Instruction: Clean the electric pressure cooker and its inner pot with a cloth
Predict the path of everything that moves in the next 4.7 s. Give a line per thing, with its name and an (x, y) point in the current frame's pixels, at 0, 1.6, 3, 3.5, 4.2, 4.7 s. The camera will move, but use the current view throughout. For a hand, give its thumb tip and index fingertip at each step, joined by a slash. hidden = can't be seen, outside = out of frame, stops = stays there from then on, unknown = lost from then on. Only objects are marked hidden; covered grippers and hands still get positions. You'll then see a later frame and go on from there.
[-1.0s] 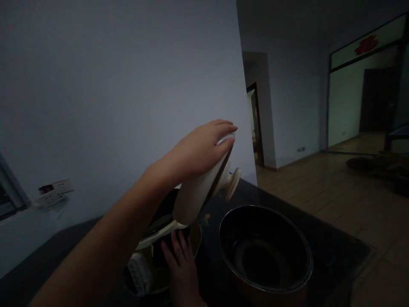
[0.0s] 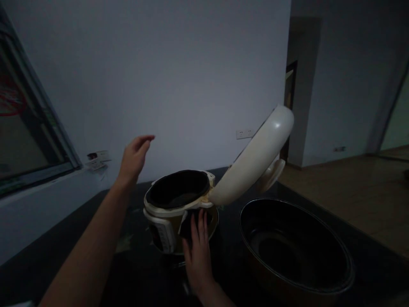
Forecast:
cream and brown electric pressure cooker with hinged lid: (180, 211) (173, 219) (162, 238) (162, 238) (163, 233) (157, 235)
black and grey cloth: (190, 224) hidden (208, 240) outside (152, 268) (150, 264)
left hand: (152, 143)/(156, 140) (133, 199)/(145, 197) outside/(151, 294) outside (179, 277)/(161, 256) (177, 281)/(164, 249)

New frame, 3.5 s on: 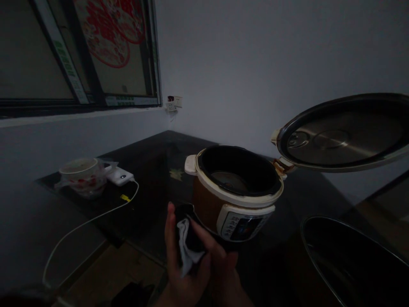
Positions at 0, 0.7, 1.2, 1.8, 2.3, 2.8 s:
black and grey cloth: (190, 240) (215, 209) (216, 206) (197, 197) (218, 221) (201, 208)
left hand: (205, 246)/(171, 217) (232, 230)/(231, 207) (235, 234)/(234, 204) (196, 201)/(190, 187) (214, 229)/(208, 209) (200, 210)/(191, 198)
right hand: (232, 248)/(183, 220) (260, 205)/(252, 191) (242, 200)/(237, 190) stops

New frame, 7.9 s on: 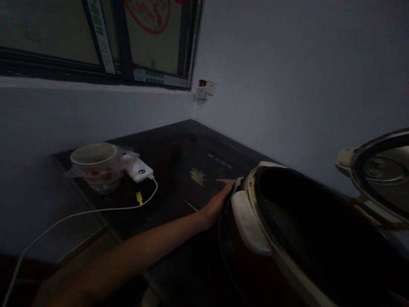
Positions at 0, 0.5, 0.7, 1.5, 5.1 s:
cream and brown electric pressure cooker with hinged lid: (307, 243) (314, 247) (317, 251) (307, 241) outside
black and grey cloth: (235, 188) (240, 248) (240, 241) hidden hidden
left hand: (235, 185)/(243, 183) (238, 260)/(226, 227) (237, 252)/(226, 221) (235, 192)/(239, 189) unknown

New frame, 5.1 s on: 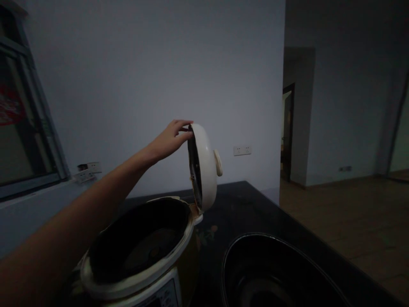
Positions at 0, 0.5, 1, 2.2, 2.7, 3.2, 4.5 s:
cream and brown electric pressure cooker with hinged lid: (148, 260) (138, 262) (137, 258) hidden (121, 237) (127, 245) (123, 245)
black and grey cloth: hidden (268, 214) (206, 190) (186, 185) (164, 205) (178, 189) (105, 243)
left hand: (193, 134)/(194, 125) (190, 135)/(194, 126) (137, 136)/(157, 134) unknown

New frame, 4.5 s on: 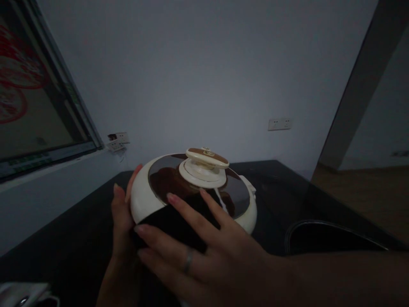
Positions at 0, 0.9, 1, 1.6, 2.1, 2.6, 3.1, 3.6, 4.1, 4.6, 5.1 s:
cream and brown electric pressure cooker with hinged lid: (195, 226) (190, 238) (190, 239) (195, 237) (197, 236) (197, 235) (201, 231) (201, 233) (200, 234) (195, 239) (199, 237)
black and grey cloth: (179, 225) (229, 220) (216, 232) (128, 197) (127, 192) (159, 164) (184, 153) (176, 156) (175, 156) (135, 176) (179, 157)
left hand: (120, 181)/(144, 168) (117, 181)/(140, 168) (114, 182)/(140, 168) (98, 196)/(140, 172) (104, 193)/(145, 170) (105, 186)/(137, 171) (108, 185)/(136, 172) (111, 182)/(136, 171) (111, 183)/(135, 170) (103, 187)/(142, 167) (107, 185)/(135, 172)
right hand: (174, 275)/(142, 254) (237, 255)/(217, 214) (225, 275)/(198, 236) (121, 199)/(118, 195) (119, 194)/(117, 180) (133, 169)/(146, 164) (177, 155)/(190, 163) (163, 153)/(173, 163) (159, 155)/(171, 169) (125, 171)/(137, 175) (170, 158)/(179, 160)

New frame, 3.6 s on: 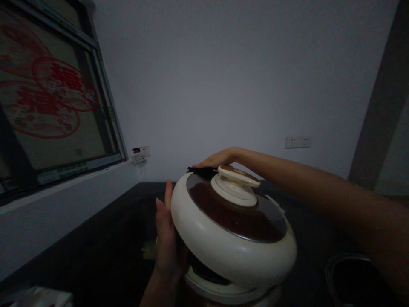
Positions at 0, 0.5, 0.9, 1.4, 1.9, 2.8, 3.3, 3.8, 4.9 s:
black and grey cloth: (202, 171) (203, 172) (172, 189) (206, 173) (208, 170) (254, 183) (239, 174) (225, 165) (268, 235)
right hand: (192, 169)/(198, 178) (190, 170)/(198, 184) (167, 184)/(172, 189) (198, 173)/(207, 176) (215, 178)/(205, 176) (248, 181)/(236, 177) unknown

